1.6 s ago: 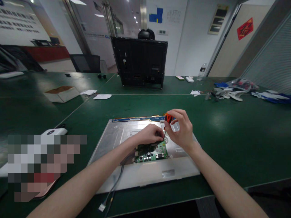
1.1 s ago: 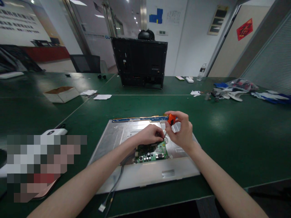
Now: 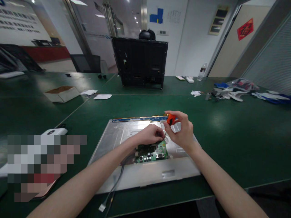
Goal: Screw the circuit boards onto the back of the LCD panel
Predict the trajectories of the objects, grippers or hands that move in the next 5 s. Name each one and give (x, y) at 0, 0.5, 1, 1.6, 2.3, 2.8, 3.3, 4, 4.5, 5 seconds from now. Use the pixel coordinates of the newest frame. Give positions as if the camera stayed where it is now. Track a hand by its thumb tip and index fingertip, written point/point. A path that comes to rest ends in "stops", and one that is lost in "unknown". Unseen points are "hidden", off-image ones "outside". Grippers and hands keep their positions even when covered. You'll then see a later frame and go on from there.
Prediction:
right hand: (165, 123)/(170, 114) (167, 123)/(169, 114) (164, 123)/(166, 113) (166, 122)/(165, 112) (167, 123)/(166, 110) (167, 123)/(167, 109) (167, 122)/(167, 108) (166, 123)/(166, 110) stops

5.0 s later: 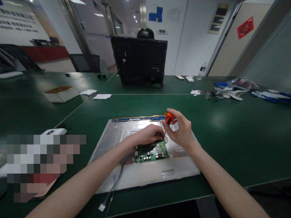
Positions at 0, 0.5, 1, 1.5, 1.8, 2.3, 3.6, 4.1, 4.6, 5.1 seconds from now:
orange-handled screwdriver: (168, 122) (168, 121) (169, 120) (167, 121) (167, 121) (167, 121) (170, 122) (170, 121) (169, 121) (177, 121)
left hand: (161, 139)/(164, 140) (161, 139)/(164, 140) (163, 139)/(165, 140) (163, 139)/(165, 139) (163, 139)/(164, 139) (163, 139)/(164, 140) (161, 139)/(164, 138) (142, 128)/(143, 129) (140, 136)/(141, 138) (160, 153)/(165, 155)
right hand: (164, 123)/(167, 111) (165, 123)/(166, 111) (167, 123)/(169, 110) (166, 122)/(166, 108) (165, 122)/(166, 109) (165, 123)/(166, 110) (166, 122)/(170, 110) (166, 121)/(170, 110) (165, 122)/(169, 110) (173, 120)/(179, 108)

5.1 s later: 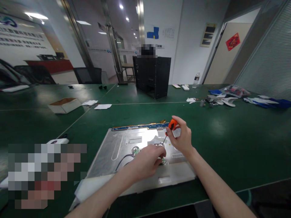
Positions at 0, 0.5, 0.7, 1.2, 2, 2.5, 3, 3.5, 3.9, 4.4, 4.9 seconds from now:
orange-handled screwdriver: (170, 128) (169, 130) (172, 130) (176, 128) (177, 127) (175, 128) (173, 130) (172, 130) (173, 130) (172, 132) (175, 131)
left hand: (157, 160)/(162, 161) (160, 165)/(167, 162) (160, 166)/(165, 164) (164, 161)/(168, 159) (162, 157)/(165, 161) (161, 163)/(164, 165) (161, 163)/(165, 167) (159, 167)/(165, 167) (162, 165)/(165, 167) (162, 162)/(163, 167) (163, 161)/(164, 165)
right hand: (167, 128)/(172, 117) (166, 130)/(170, 120) (168, 130)/(172, 119) (172, 128)/(177, 116) (173, 126)/(178, 115) (171, 129)/(176, 117) (169, 130)/(173, 119) (169, 131)/(173, 119) (169, 131)/(173, 119) (169, 132)/(172, 120) (171, 132)/(175, 119)

